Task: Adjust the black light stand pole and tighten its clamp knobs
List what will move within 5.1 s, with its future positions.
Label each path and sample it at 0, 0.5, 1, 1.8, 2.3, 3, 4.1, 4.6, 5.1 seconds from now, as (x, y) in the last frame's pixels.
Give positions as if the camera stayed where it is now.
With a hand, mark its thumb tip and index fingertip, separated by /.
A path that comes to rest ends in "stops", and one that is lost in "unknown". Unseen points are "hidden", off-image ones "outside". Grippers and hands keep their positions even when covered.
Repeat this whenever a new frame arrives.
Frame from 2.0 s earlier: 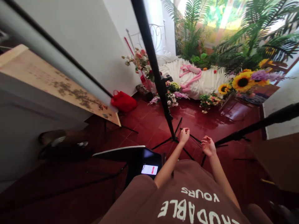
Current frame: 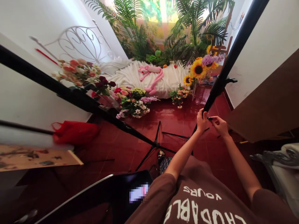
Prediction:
black light stand: (210, 101) (210, 103) (210, 102) (210, 103) (210, 101) (209, 101) (208, 104) (201, 119) (201, 119)
left hand: (205, 111)/(206, 110) (206, 111)/(207, 111) (206, 112)/(206, 109) (203, 107)/(206, 104) (207, 110)/(206, 107) (207, 112)/(205, 109) (206, 114)/(205, 109) (152, 125)/(151, 121) (105, 124)/(117, 121)
right hand: (210, 121)/(211, 119) (210, 122)/(211, 118) (210, 119)/(211, 118) (210, 120)/(212, 118) (210, 119)/(212, 118) (212, 118)/(212, 118) (212, 114)/(211, 124) (200, 126)/(197, 125) (143, 132)/(139, 138)

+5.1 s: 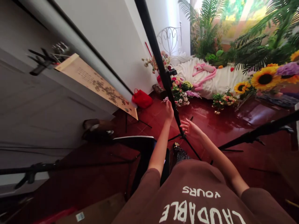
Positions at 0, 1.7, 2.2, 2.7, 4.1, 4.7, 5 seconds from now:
black light stand: (250, 136) (250, 136) (250, 136) (250, 136) (250, 136) (250, 136) (266, 124)
black light stand: (170, 95) (169, 91) (169, 97) (170, 101) (172, 104) (172, 99) (172, 99)
right hand: (186, 119)/(182, 122) (165, 97)/(167, 83) (166, 101)/(170, 88) (174, 112)/(179, 103) (199, 132)/(198, 131) (243, 143)/(242, 143) (260, 143)/(259, 145)

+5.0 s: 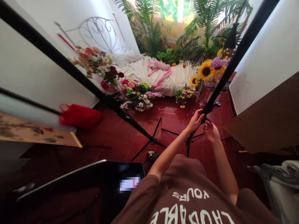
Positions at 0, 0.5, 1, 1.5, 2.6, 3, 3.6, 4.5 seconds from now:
black light stand: (209, 106) (210, 106) (210, 105) (216, 98) (213, 102) (195, 119) stops
left hand: (203, 114)/(204, 110) (206, 114)/(206, 114) (206, 118)/(204, 113) (215, 101)/(214, 97) (214, 103)/(216, 102) (196, 118)/(197, 117) (119, 115)/(122, 113) (114, 111)/(120, 109)
right hand: (209, 122)/(208, 123) (210, 119)/(209, 121) (210, 122)/(209, 121) (210, 123)/(210, 121) (210, 119)/(210, 118) (201, 134)/(203, 132) (176, 135)/(175, 132) (122, 117)/(128, 123)

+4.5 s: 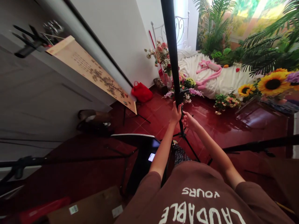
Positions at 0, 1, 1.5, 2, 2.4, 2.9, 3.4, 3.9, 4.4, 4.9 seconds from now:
black light stand: (255, 146) (255, 146) (255, 146) (255, 146) (255, 146) (255, 146) (255, 146) (255, 146) (255, 146) (285, 133)
black light stand: (178, 98) (178, 93) (177, 89) (177, 92) (177, 92) (178, 96) (178, 96) (180, 99) stops
left hand: (180, 105)/(181, 103) (180, 100)/(179, 98) (177, 86)/(180, 85) (176, 86)/(179, 86) (178, 95)/(181, 96) (175, 105)/(181, 108) unknown
right hand: (182, 111)/(185, 118) (187, 121)/(186, 119) (183, 122)/(183, 111) (195, 112)/(185, 112) (183, 118)/(181, 114) (183, 117)/(179, 113) (188, 120)/(184, 118) (228, 146)/(221, 147) (264, 158)/(253, 158) (276, 151)/(267, 156)

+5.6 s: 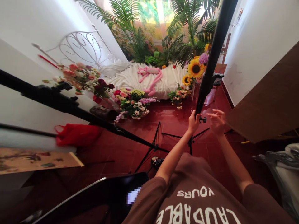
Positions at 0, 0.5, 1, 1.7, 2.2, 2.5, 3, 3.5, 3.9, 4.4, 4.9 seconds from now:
black light stand: (201, 101) (201, 101) (202, 100) (201, 106) (200, 106) (200, 107) (200, 106) (200, 105) (200, 105) (193, 121) (193, 121)
left hand: (199, 113)/(200, 115) (198, 114)/(200, 115) (192, 112)/(199, 112) (193, 112)/(199, 114) unknown
right hand: (211, 115)/(208, 112) (199, 81)/(204, 67) (195, 101)/(198, 96) (194, 110)/(199, 100) (205, 129)/(203, 127) (206, 127)/(202, 125) (205, 125)/(202, 121) (205, 119)/(206, 115) (204, 117)/(205, 116) (185, 134)/(185, 133) (143, 140)/(144, 140)

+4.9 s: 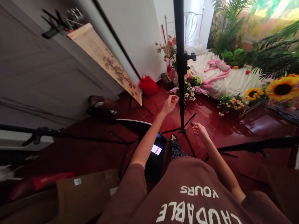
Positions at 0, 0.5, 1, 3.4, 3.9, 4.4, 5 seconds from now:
black light stand: (181, 93) (181, 88) (180, 86) (180, 89) (180, 88) (181, 89) (181, 91)
left hand: (178, 98)/(178, 99) (178, 87)/(186, 93) (178, 88)/(184, 95) unknown
right hand: (194, 124)/(194, 124) (185, 104)/(183, 109) (182, 103)/(187, 109) (183, 106)/(185, 113) (184, 104)/(187, 110) (203, 128)/(207, 132) (243, 155)/(247, 161)

